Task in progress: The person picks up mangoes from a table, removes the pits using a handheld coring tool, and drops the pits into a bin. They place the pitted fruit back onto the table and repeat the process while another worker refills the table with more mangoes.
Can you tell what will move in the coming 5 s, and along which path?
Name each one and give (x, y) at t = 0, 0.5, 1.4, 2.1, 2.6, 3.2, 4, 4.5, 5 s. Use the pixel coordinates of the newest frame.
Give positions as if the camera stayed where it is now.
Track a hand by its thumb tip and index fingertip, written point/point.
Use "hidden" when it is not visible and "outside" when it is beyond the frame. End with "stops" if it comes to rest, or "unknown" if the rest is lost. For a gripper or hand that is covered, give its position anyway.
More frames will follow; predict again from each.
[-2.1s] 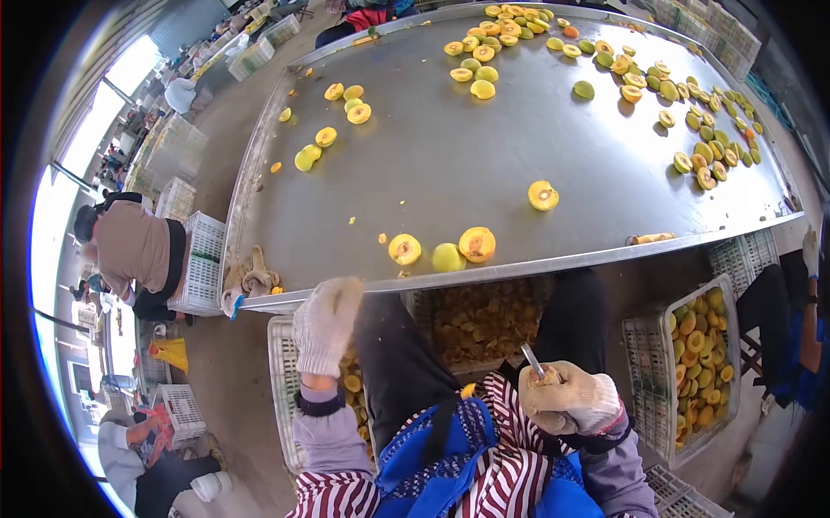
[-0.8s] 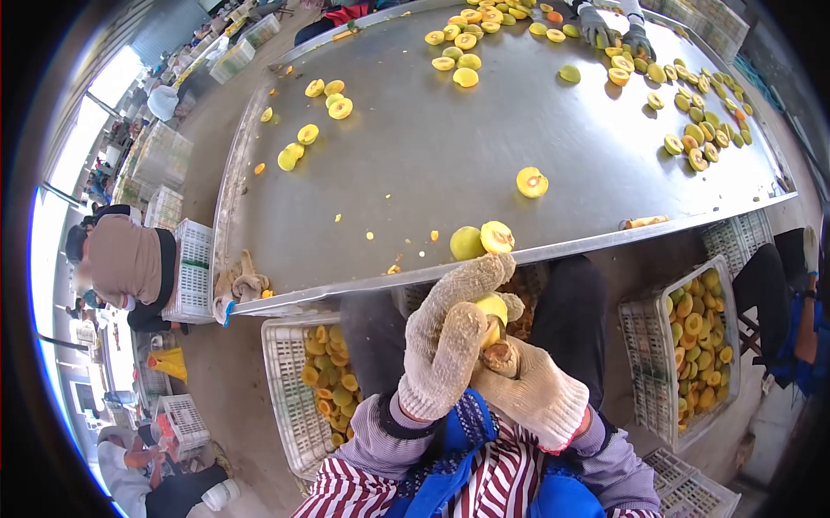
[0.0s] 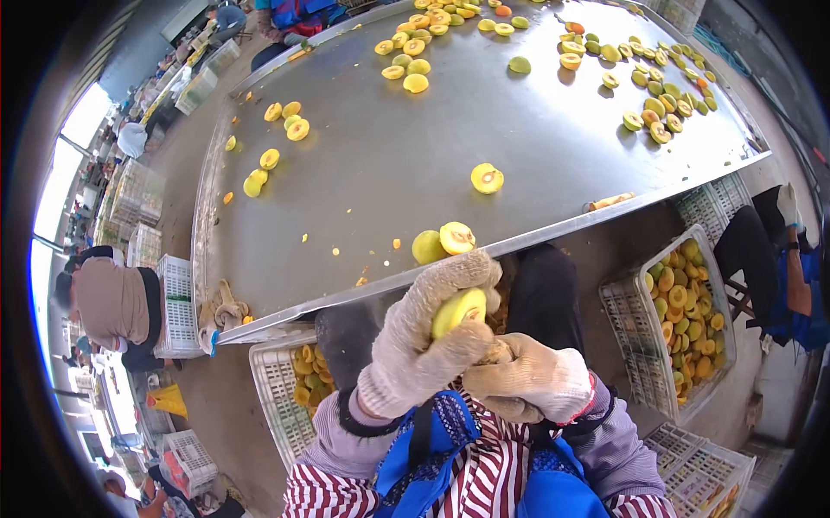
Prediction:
metal loop coring tool with wooden handle: (495, 351) (497, 375) (464, 344) (492, 317) (492, 339) (502, 348) (470, 405) (456, 363) (493, 304)
orange-yellow fruit half: (456, 238) (456, 238) (456, 238) (476, 279) (488, 302) (471, 300) (450, 298) hidden hidden
left hand: (482, 332)/(484, 274) (502, 349)/(509, 319) (420, 245)/(399, 222) (456, 245)/(491, 249) (485, 270)/(504, 278) (508, 290)/(516, 272) (410, 254)/(458, 256) (417, 260)/(425, 243) (408, 223)/(444, 206)
right hand: (464, 373)/(486, 393) (477, 408)/(480, 422) (452, 369)/(465, 370) (470, 337)/(479, 331) (472, 358)/(480, 345) (474, 376)/(481, 382) (469, 436)/(469, 434) (447, 391)/(466, 390) (470, 335)/(480, 341)

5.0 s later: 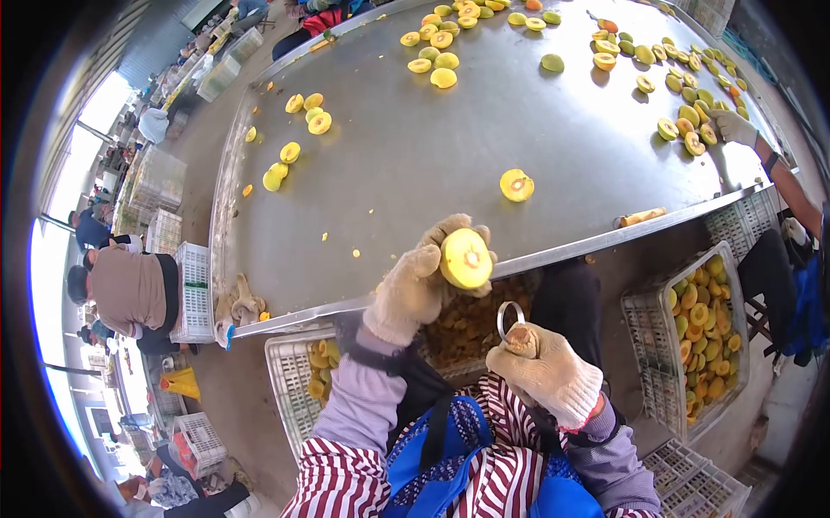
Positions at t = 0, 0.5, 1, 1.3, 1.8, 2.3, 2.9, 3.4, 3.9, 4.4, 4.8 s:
metal loop coring tool with wooden handle: (516, 332) (498, 344) (526, 383) (521, 405) (512, 440) (502, 473) (492, 361) (478, 228) hidden hidden hidden
green-skinned fruit half: (466, 259) (486, 325) hidden hidden hidden (456, 488) (314, 373) hidden hidden hidden hidden
left hand: (432, 244)/(471, 223) (456, 312)/(480, 276) (530, 349)/(529, 316) (553, 351)/(549, 323) (545, 389)/(540, 366) (504, 479)/(517, 448) (318, 348)/(317, 336) (343, 316)/(328, 281) (329, 310)/(319, 279) (329, 318)/(324, 290) (312, 332)/(300, 299)
right hand: (490, 363)/(499, 368) (471, 363)/(480, 354) (493, 405)/(499, 415) (515, 410)/(509, 413) (510, 413)/(509, 415) (506, 495)/(500, 488) (475, 395)/(488, 397) (477, 235)/(479, 216) (436, 292)/(407, 250) (426, 300)/(421, 250) (440, 279)/(421, 248)

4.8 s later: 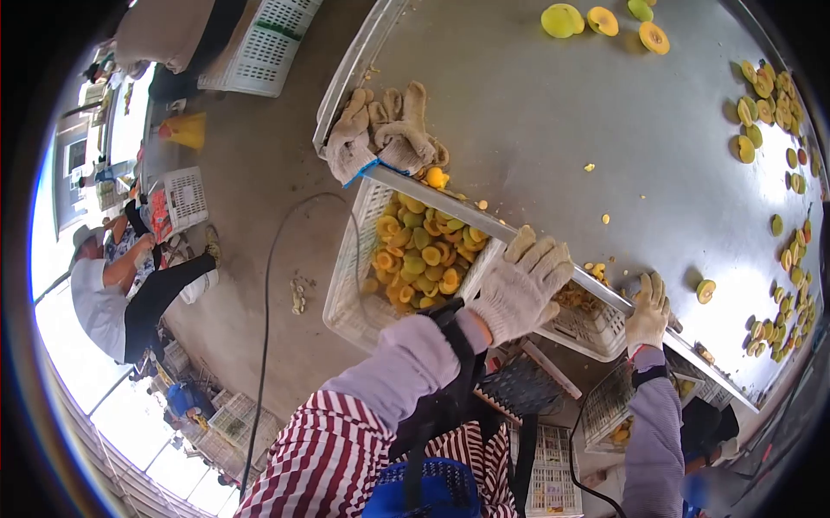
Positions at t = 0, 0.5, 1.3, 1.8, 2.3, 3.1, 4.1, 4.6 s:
left hand: (555, 307)/(568, 266) (390, 489)/(389, 474) (190, 397)/(189, 384) (94, 272)/(93, 249) unknown
right hand: (634, 304)/(647, 273) (538, 403)/(551, 387) (293, 383)/(310, 383) (190, 323)/(210, 313) (171, 76)/(194, 71) unknown

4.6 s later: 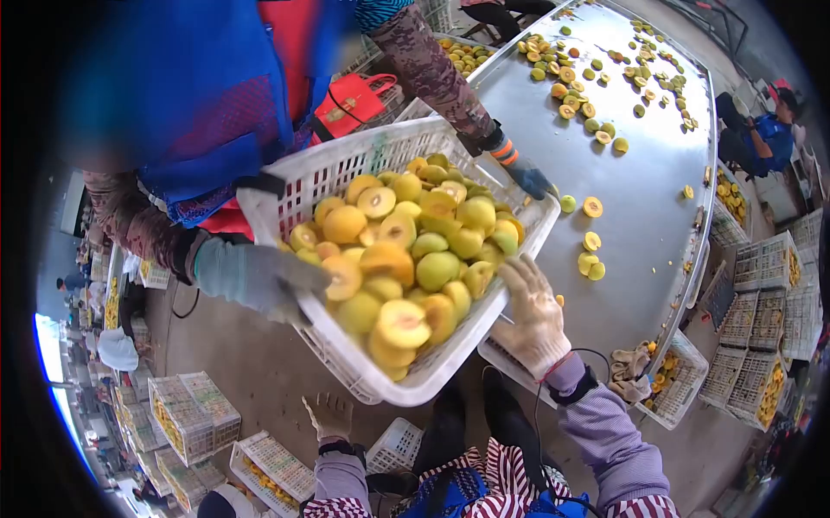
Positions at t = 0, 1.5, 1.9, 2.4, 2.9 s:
white plastic fruit crate: (402, 259) (479, 102) (449, 113) (504, 84) (517, 125)
left hand: (312, 392)/(326, 385) (474, 223)/(469, 206) (426, 193)/(424, 188) (483, 186)/(489, 182) (532, 260)/(545, 262)
right hand: (486, 314)/(511, 264) (582, 358)/(586, 341) (536, 239)/(557, 212) (587, 193)/(631, 173) (637, 283)/(642, 272)

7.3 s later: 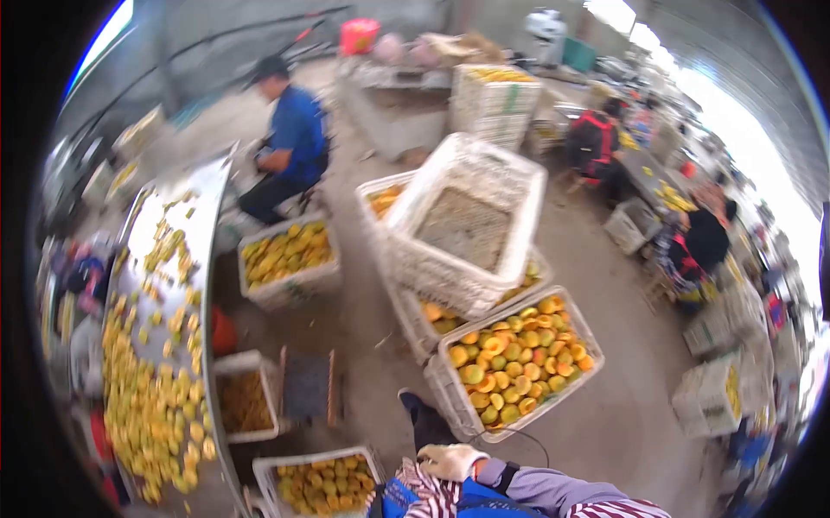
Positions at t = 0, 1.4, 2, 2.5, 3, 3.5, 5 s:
metal loop coring tool with wooden handle: hidden hidden (206, 383) (189, 372) (196, 376) (191, 370) (186, 369)
golden yellow fruit half: hidden (188, 410) (188, 410) (188, 410) (188, 398) (193, 412) (206, 406)
left hand: (311, 508)/(314, 511) (252, 468)/(257, 468) (195, 437)/(202, 438) (183, 396)/(177, 400) (181, 391)/(176, 397) (185, 401)/(179, 408) (193, 408)/(191, 403)
right hand: (420, 457)/(419, 446) (262, 376)/(267, 371) (202, 387)/(209, 383) (192, 365)/(191, 363) (196, 374)/(196, 369) (196, 371)/(193, 367) (189, 368)/(190, 371)

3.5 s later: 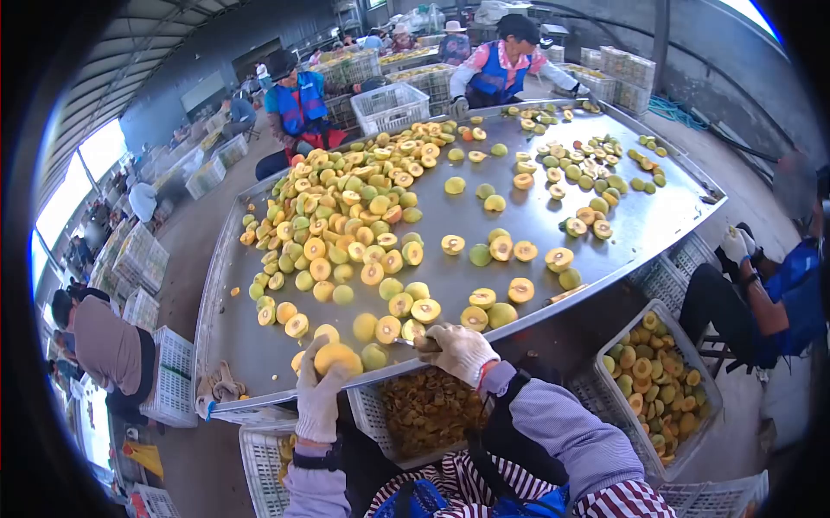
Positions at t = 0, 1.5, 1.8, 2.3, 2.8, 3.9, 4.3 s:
metal loop coring tool with wooden handle: (423, 343) (382, 441) (374, 462) (374, 429) (373, 425) (384, 426) (389, 426)
golden yellow fruit half: (337, 361) (335, 442) (353, 446) (361, 416) (363, 413) (388, 414) (398, 414)
left hand: (339, 363)/(323, 338) (291, 454)/(318, 414) (297, 443)/(331, 419) (316, 404)/(335, 383) (316, 399)/(335, 377) (386, 394)/(387, 369) (376, 384)/(406, 381)
right hand: (425, 358)/(434, 345) (384, 466)/(387, 441) (383, 482)/(383, 463) (372, 450)/(383, 438) (362, 444)/(377, 442) (396, 421)/(402, 455) (397, 421)/(393, 459)

